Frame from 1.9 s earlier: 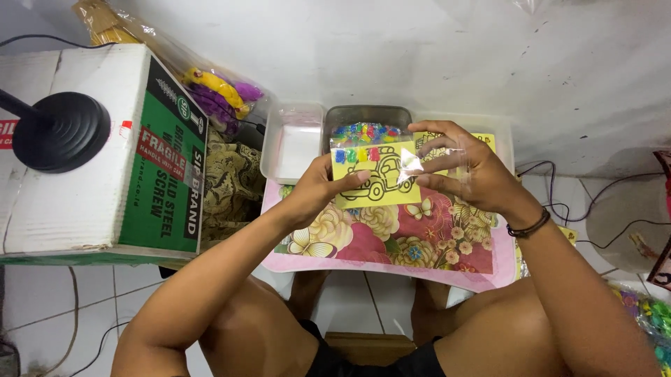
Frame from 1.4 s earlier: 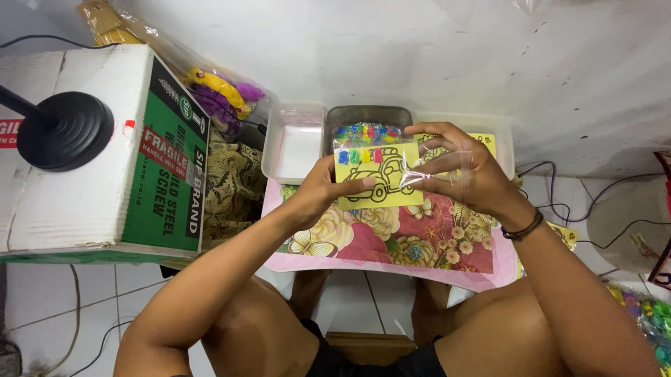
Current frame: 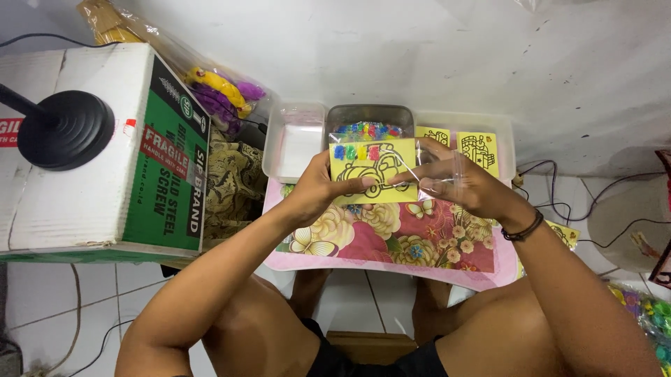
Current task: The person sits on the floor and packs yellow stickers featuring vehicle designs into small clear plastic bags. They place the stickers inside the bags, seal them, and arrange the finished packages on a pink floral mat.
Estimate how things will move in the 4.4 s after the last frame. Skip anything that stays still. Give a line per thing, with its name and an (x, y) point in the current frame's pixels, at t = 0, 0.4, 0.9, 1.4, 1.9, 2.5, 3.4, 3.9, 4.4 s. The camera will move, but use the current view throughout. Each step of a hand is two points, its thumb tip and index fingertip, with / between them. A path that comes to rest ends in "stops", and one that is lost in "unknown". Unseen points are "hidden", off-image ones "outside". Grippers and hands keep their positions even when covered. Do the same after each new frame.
yellow car sticker in clear bag with colorful pieces: (374, 172) (373, 168) (369, 162) (361, 150) (404, 162) (391, 187) (389, 175) (392, 186) (393, 191)
left hand: (367, 183)/(367, 161) (369, 182)/(367, 158) (363, 174)/(361, 156) (357, 163)/(351, 147) (366, 173)/(354, 145) (363, 163)/(350, 146) (361, 162)/(362, 157) (360, 161)/(360, 165) (360, 161)/(360, 164)
right hand: (427, 183)/(400, 182) (452, 151)/(405, 164) (442, 142)/(439, 160) (400, 176)/(394, 168) (441, 140)/(445, 132) (422, 162)/(434, 139) (417, 156)/(413, 158) (419, 156)/(416, 166) (419, 156)/(414, 163)

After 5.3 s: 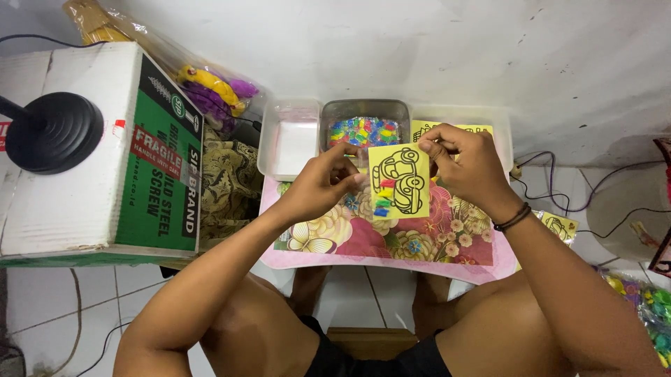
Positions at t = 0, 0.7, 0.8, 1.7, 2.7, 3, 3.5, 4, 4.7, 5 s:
yellow car sticker in clear bag with colorful pieces: (398, 181) (399, 181) (399, 181) (398, 166) (424, 145) (545, 150) (636, 227) (565, 244) (559, 231) (557, 228)
left hand: (360, 177)/(363, 157) (367, 182)/(361, 186) (366, 181)/(360, 184) (358, 158)/(343, 155) (372, 170)/(376, 135) (365, 174)/(374, 146) (343, 169)/(350, 148) (339, 166)/(341, 148) (332, 169)/(335, 152) (338, 173)/(339, 160)
right hand: (427, 142)/(422, 151) (428, 139)/(421, 150) (428, 139)/(420, 147) (424, 149)/(424, 154) (444, 134)/(444, 118) (559, 141)/(565, 127) (660, 227)/(666, 218) (577, 254)/(578, 248) (525, 223)/(532, 219) (544, 226)/(544, 220)

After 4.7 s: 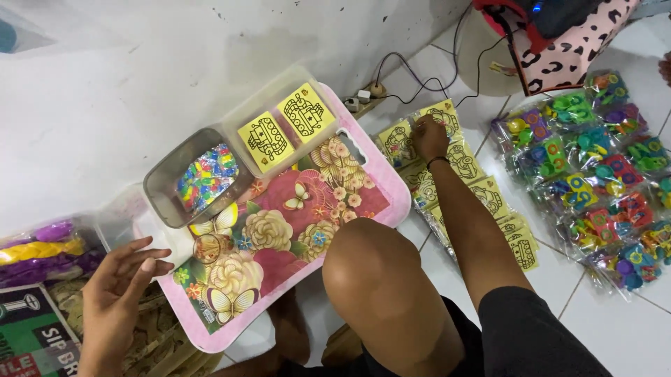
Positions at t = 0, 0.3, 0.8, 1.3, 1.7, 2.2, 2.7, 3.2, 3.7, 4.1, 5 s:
yellow car sticker in clear bag with colorful pieces: (440, 123) (432, 124) (429, 134) stops
small clear plastic bag: hidden hidden hidden hidden (181, 216) (159, 218) (114, 254) (163, 268) (172, 250) (186, 265) (180, 264)
left hand: (150, 266)/(148, 245) (157, 265)/(159, 247) (191, 294)/(199, 280) (180, 316)/(181, 301) (172, 314)/(175, 301) (169, 311)/(171, 299) (92, 283)/(131, 278) (129, 262)/(146, 261) (167, 262)/(172, 257) (174, 275)/(190, 270) (188, 275)/(189, 274)
right hand: (414, 133)/(417, 126) (426, 128)/(421, 124) (319, 57)/(311, 58) (125, 216)/(123, 210) (199, 219)/(185, 212) (171, 216)/(165, 215) (145, 243)/(133, 232) (201, 286)/(191, 271) (180, 260)/(147, 210) (193, 250)/(193, 237) (179, 231)/(153, 227)

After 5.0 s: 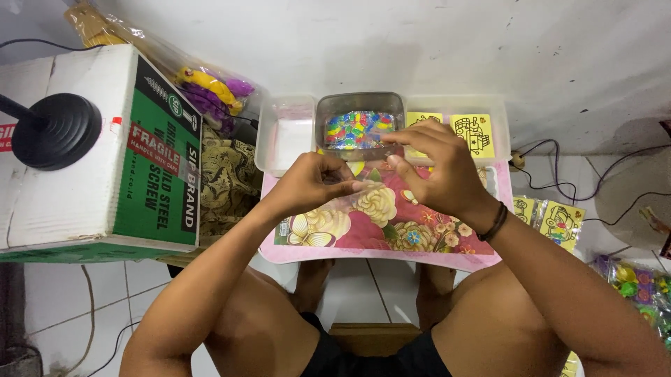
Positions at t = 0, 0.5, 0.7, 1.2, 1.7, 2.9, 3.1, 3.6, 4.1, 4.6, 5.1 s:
small clear plastic bag: (365, 178) (360, 179) (357, 179) (356, 192) (364, 194) (372, 202) (374, 203) (357, 184) (355, 176) stops
yellow tank sticker: (425, 132) (425, 132) (425, 132) (425, 132) (425, 132) (425, 132) (425, 132) (425, 132) (425, 132) (430, 131) (443, 117)
left hand: (357, 190)/(351, 190) (356, 187)/(349, 185) (361, 196)/(359, 179) (363, 205)/(364, 191) (366, 211)/(370, 180) (367, 238)/(389, 178) (370, 240)/(390, 183) (365, 221)/(370, 163) (351, 208)/(360, 152) stops
right hand: (395, 156)/(383, 141) (376, 179)/(371, 176) (378, 172)/(368, 175) (373, 203)/(369, 189) (378, 202)/(373, 196) (382, 235)/(362, 224) (380, 239)/(357, 224) (397, 163)/(381, 157) (420, 148)/(419, 147) (417, 151)/(416, 152) (454, 129)/(463, 121)

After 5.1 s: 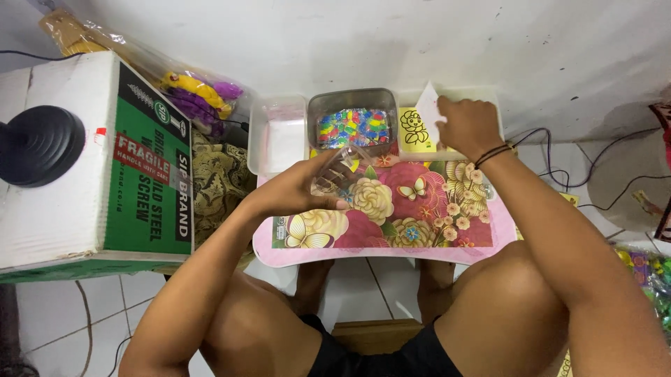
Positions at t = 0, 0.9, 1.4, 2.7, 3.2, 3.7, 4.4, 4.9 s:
small clear plastic bag: (341, 174) (344, 179) (344, 185) (354, 186) (356, 182) (356, 178) (360, 190) (364, 200)
yellow tank sticker: (430, 113) (386, 133) (370, 150) (353, 173) (353, 159) (347, 159) (331, 188) (326, 202)
left hand: (344, 209)/(350, 152) (337, 166)/(357, 150) (331, 156)/(368, 161) (343, 172)/(354, 166) (347, 181)/(353, 186) (345, 174)/(350, 177) (352, 179)/(355, 184) (357, 186)/(360, 187)
right hand: (441, 124)/(449, 116) (428, 108)/(434, 96) (409, 127)/(408, 109) (400, 177)/(395, 182) (442, 131)/(416, 96) (409, 140)/(398, 116) (396, 159)/(381, 147) (390, 179)/(373, 163)

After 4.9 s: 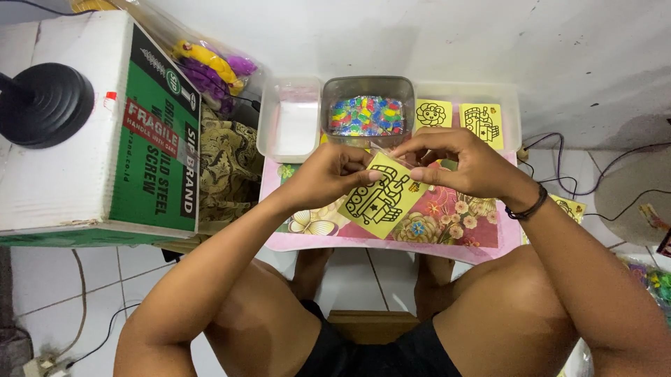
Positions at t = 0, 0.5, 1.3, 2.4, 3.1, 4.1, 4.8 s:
small clear plastic bag: (382, 192) (379, 188) (386, 160) (387, 164) (385, 158) (360, 169) (312, 143)
yellow tank sticker: (383, 195) (378, 193) (383, 166) (382, 171) (381, 164) (347, 177) (292, 152)
left hand: (376, 176)/(378, 179) (376, 164)/(378, 163) (367, 174)/(377, 147) (371, 181)/(379, 156) (371, 173)/(376, 151) (338, 180)/(349, 151) (282, 160)/(290, 129)
right hand: (412, 173)/(395, 155) (404, 174)/(386, 154) (417, 138)/(420, 114) (418, 150)/(413, 103) (416, 151)/(416, 96) (417, 143)/(410, 106) (392, 144)/(378, 124)

